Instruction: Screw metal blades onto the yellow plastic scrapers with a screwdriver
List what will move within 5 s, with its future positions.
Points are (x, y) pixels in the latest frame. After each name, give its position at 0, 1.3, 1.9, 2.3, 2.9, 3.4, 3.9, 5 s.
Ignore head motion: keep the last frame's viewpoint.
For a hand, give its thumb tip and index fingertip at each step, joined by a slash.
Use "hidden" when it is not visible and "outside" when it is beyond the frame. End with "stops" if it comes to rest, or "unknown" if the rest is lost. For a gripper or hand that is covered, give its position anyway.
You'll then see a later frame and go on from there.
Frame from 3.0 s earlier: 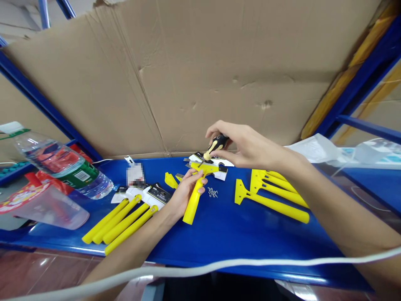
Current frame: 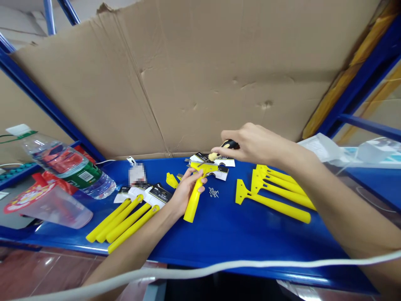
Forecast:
black and cream screwdriver: (221, 151) (221, 150) (214, 151) (216, 149) (204, 162) (229, 177) (242, 184) (239, 176)
yellow plastic scraper: (196, 191) (196, 189) (190, 184) (186, 180) (168, 167) (175, 158) (214, 128) (216, 141)
black and white card sleeve: hidden hidden hidden hidden hidden (208, 156) (219, 158) (220, 152)
left hand: (204, 170)/(196, 171) (206, 170)/(194, 169) (199, 166)/(187, 166) (194, 162)/(182, 161) (168, 150)/(161, 150) (175, 137)/(169, 136) (217, 110)/(206, 103) (224, 126)/(207, 121)
right hand: (215, 151)/(228, 148) (212, 145)/(228, 149) (209, 157)/(221, 153) (213, 156)/(226, 154) (199, 173)/(208, 165) (223, 167)/(225, 171) (240, 168)/(238, 175) (236, 162)/(239, 168)

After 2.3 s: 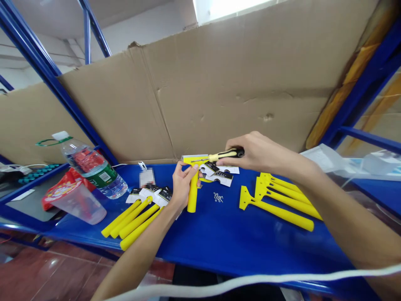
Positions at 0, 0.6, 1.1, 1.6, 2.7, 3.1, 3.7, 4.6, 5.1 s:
black and cream screwdriver: (221, 156) (210, 168) (233, 183) (245, 189) (243, 182) (257, 183) (261, 167) (249, 172) (255, 171)
yellow plastic scraper: (194, 182) (171, 171) (177, 167) (226, 136) (216, 156) (224, 177) (235, 179) (244, 168) (238, 180)
black and white card sleeve: hidden hidden (214, 162) (223, 164) (225, 159) (234, 148) (230, 143) (232, 145) (228, 142)
left hand: (201, 166)/(190, 165) (179, 155)/(173, 155) (186, 144)/(180, 143) (222, 122)/(213, 116) (228, 136)/(213, 131) (223, 153)/(225, 149) (235, 145)/(234, 129) (232, 160)/(237, 137) (228, 152)/(231, 137)
right hand: (218, 161)/(230, 160) (205, 178)/(214, 171) (227, 173)/(229, 177) (243, 174)/(242, 180) (239, 168)/(242, 174) (246, 160)/(243, 155) (233, 167)/(233, 163) (236, 164)/(249, 147) (231, 168)/(230, 159)

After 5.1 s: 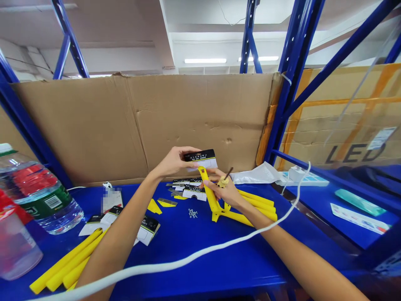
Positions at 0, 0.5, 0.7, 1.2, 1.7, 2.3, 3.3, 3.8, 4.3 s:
black and cream screwdriver: (222, 182) (203, 208) (202, 210) (222, 198) (218, 198) (227, 173) (213, 183) (167, 193) (168, 182)
yellow plastic scraper: (208, 186) (203, 210) (194, 221) (127, 253) (132, 273) (153, 217) (132, 257) stops
black and white card sleeve: (201, 159) (190, 184) (183, 193) (155, 225) (167, 227) (170, 230) (162, 228) stops
yellow plastic scraper: (237, 217) (237, 217) (237, 217) (237, 217) (233, 210) (218, 188) (163, 177) (138, 178) (149, 177)
left hand: (201, 166)/(203, 154) (190, 170)/(193, 163) (180, 185)/(180, 180) (158, 219)/(163, 215) (162, 219)/(172, 213) (168, 220)/(176, 213) (164, 174)/(169, 164) (138, 171)/(144, 162) (152, 172)/(158, 165)
right hand: (204, 180)/(203, 173) (192, 204)/(187, 185) (189, 209)/(184, 187) (220, 214)/(228, 209) (215, 208)/(219, 204) (213, 174)/(214, 179) (201, 185)/(202, 187) (161, 199)/(163, 194) (163, 192)/(165, 186)

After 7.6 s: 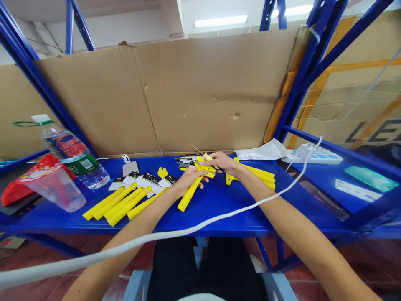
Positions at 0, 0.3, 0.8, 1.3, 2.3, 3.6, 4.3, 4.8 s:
black and cream screwdriver: (207, 157) (206, 157) (209, 157) (210, 154) (208, 154) (209, 153) (209, 162) (205, 171)
yellow plastic scraper: (193, 186) (194, 186) (195, 187) (194, 186) (196, 187) (202, 188) (182, 166) (184, 167)
metal scraper blade: (208, 168) hidden hidden hidden (208, 167) (209, 164) (180, 141) (183, 143)
small yellow clamp plate: (207, 167) (205, 167) (203, 166) (205, 166) (204, 166) (206, 167) (180, 145) (183, 147)
left hand: (210, 171)/(211, 172) (208, 168)/(210, 171) (210, 172)/(211, 173) (209, 170)/(211, 171) (207, 168)/(209, 168) (210, 169)/(212, 171) (185, 146)/(185, 150) (187, 148)/(188, 151)
right hand: (199, 165)/(206, 166) (198, 165)/(205, 166) (203, 169)/(205, 163) (202, 165)/(206, 161) (200, 164)/(203, 160) (202, 164)/(205, 160) (197, 172)/(207, 170) (200, 179)/(198, 178)

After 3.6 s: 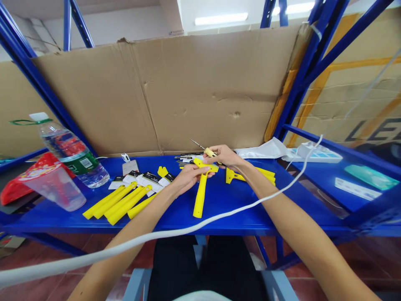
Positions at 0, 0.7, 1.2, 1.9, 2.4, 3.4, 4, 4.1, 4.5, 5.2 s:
black and cream screwdriver: (209, 152) (209, 161) (205, 170) (203, 170) (204, 172) (209, 154) (208, 158) (209, 157) (209, 165) (205, 173)
yellow plastic scraper: (202, 187) (182, 165) (184, 166) (187, 168) (190, 172) (192, 177) (193, 178) (193, 178) (183, 172) (183, 172)
metal scraper blade: (209, 163) (180, 139) (183, 141) (188, 144) (193, 147) (192, 153) (192, 154) (192, 154) (178, 150) (180, 150)
small yellow clamp plate: (206, 166) (180, 144) (183, 146) (188, 148) (193, 152) (191, 156) (192, 158) (192, 158) (178, 153) (180, 153)
left hand: (210, 168)/(212, 169) (185, 145)/(185, 149) (187, 146)/(188, 150) (192, 150)/(191, 154) (196, 153)/(193, 159) (199, 158)/(197, 159) (199, 160)/(199, 160) (198, 159)/(198, 160) (183, 150)/(184, 151) (185, 153)/(186, 154)
right hand: (202, 163)/(205, 159) (197, 171)/(207, 168) (200, 177)/(198, 177) (197, 179)/(198, 179) (199, 180)/(204, 178) (197, 157)/(201, 159) (195, 160)/(200, 162) (196, 157)/(200, 161) (201, 175)/(202, 172) (200, 182)/(201, 181)

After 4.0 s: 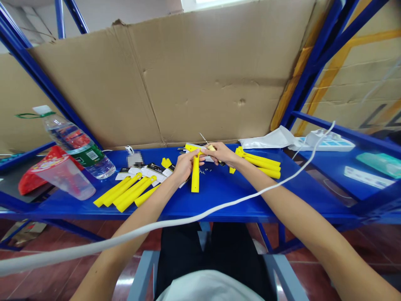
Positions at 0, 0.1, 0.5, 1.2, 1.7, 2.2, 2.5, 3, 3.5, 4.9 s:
black and cream screwdriver: (211, 148) (212, 147) (213, 156) (208, 164) (216, 143) (212, 150) (211, 151) (211, 150) (212, 150) (217, 147)
yellow plastic scraper: (196, 168) (196, 168) (186, 162) (186, 163) (190, 167) (195, 177) (194, 177) (193, 176) (194, 176) (200, 164)
metal scraper blade: (195, 145) (195, 145) (180, 141) (183, 141) (194, 144) hidden hidden hidden hidden hidden
small yellow clamp plate: (195, 149) (195, 148) (180, 144) (183, 144) (193, 148) (209, 162) (210, 163) (210, 163) (210, 162) (210, 156)
left hand: (202, 150)/(202, 151) (201, 149)/(201, 150) (186, 141)/(186, 142) (188, 143)/(188, 144) (197, 148)/(198, 150) (212, 163)/(212, 167) (214, 164)/(214, 168) (215, 164)/(214, 169) (214, 162)/(213, 166) (205, 164)/(213, 161)
right hand: (198, 150)/(203, 153) (199, 147)/(203, 152) (205, 165)/(206, 163) (204, 172)/(204, 172) (203, 148)/(207, 149) (200, 159)/(205, 156) (200, 159)/(208, 156) (200, 158)/(209, 156) (199, 158)/(209, 156) (205, 154)/(209, 153)

